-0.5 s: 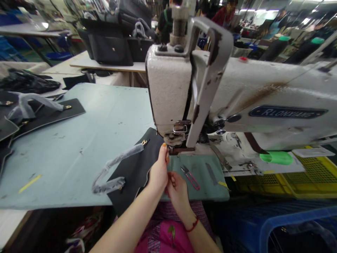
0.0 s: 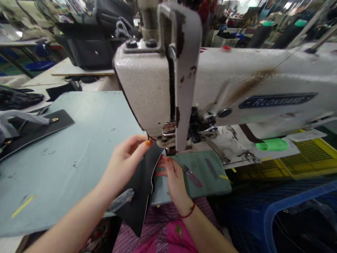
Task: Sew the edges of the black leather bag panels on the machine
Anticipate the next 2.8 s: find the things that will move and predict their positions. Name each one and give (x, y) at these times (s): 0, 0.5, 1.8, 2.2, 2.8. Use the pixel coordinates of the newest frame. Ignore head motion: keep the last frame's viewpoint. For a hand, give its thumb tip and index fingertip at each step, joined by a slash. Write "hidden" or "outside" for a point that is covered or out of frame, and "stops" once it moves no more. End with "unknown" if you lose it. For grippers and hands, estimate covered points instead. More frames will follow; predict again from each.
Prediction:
black leather panel with wrapped handle: (140, 184) (143, 199) (163, 202) (163, 202) (162, 194)
left hand: (153, 148)/(154, 147) (163, 148)/(163, 141) (160, 175)/(159, 168) (157, 174)/(159, 168) (159, 164)/(158, 159)
right hand: (167, 158)/(158, 163) (162, 155)/(165, 169) (169, 189)/(170, 179) (171, 186)/(177, 198) (169, 175)/(174, 186)

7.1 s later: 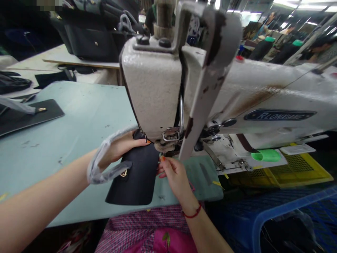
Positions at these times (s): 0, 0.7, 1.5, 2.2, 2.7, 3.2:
black leather panel with wrapped handle: (138, 165) (150, 162) (148, 160) (150, 160) (153, 161) (154, 162)
left hand: (152, 144)/(154, 132) (151, 150)/(154, 150) unknown
right hand: (162, 158)/(156, 166) (157, 158)/(158, 171) (159, 154)/(165, 168) (162, 156)/(164, 168) (168, 152)/(171, 160) (168, 152)/(174, 162)

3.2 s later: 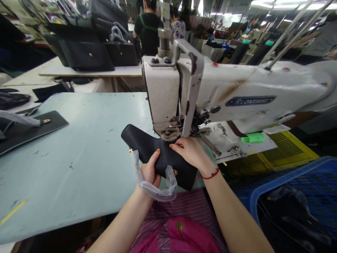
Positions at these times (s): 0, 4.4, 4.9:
right hand: (171, 145)/(178, 153) (168, 170)/(165, 181) (168, 172)/(166, 183)

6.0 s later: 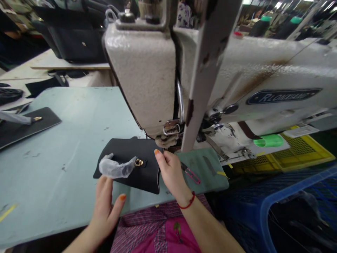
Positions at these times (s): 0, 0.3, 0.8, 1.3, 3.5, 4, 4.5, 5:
black leather panel with wrapped handle: (132, 162) (132, 165) (124, 181) (133, 174) (133, 156) (116, 161) (114, 160) (112, 157)
left hand: (126, 194)/(122, 173) (147, 172)/(151, 141) (154, 171)/(150, 146) (146, 168)/(148, 160) unknown
right hand: (157, 151)/(165, 166) (158, 153)/(165, 167) (163, 150)/(171, 164) (167, 159)/(176, 171) (164, 148)/(160, 163) (164, 147)/(161, 162) (166, 164)/(163, 182) (164, 178)/(164, 195)

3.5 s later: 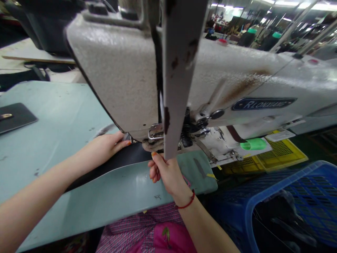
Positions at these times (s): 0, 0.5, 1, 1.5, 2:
black leather panel with wrapped handle: (118, 159) (99, 165) (96, 163) (95, 160) (99, 183)
right hand: (153, 151)/(149, 166) (153, 150)/(150, 165) (155, 167)/(151, 185) (153, 181)/(153, 199) (152, 183)/(153, 200)

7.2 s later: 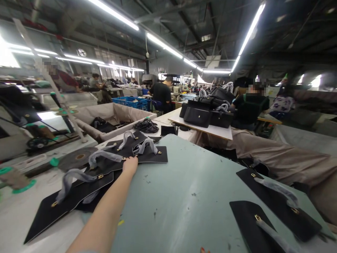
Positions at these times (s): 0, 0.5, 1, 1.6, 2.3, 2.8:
black leather panel with wrapped handle: (149, 154) (183, 191) (190, 198) stops
black leather panel with wrapped handle: (105, 163) (126, 183) (129, 194) stops
black leather panel with wrapped handle: (71, 197) (71, 197) (75, 193) (90, 168) (158, 200) (145, 229)
left hand: (139, 162)/(137, 158) (159, 194)/(164, 182) (58, 228)/(76, 198) (69, 189)/(75, 185) (148, 203)/(159, 193) (126, 250)/(143, 243)

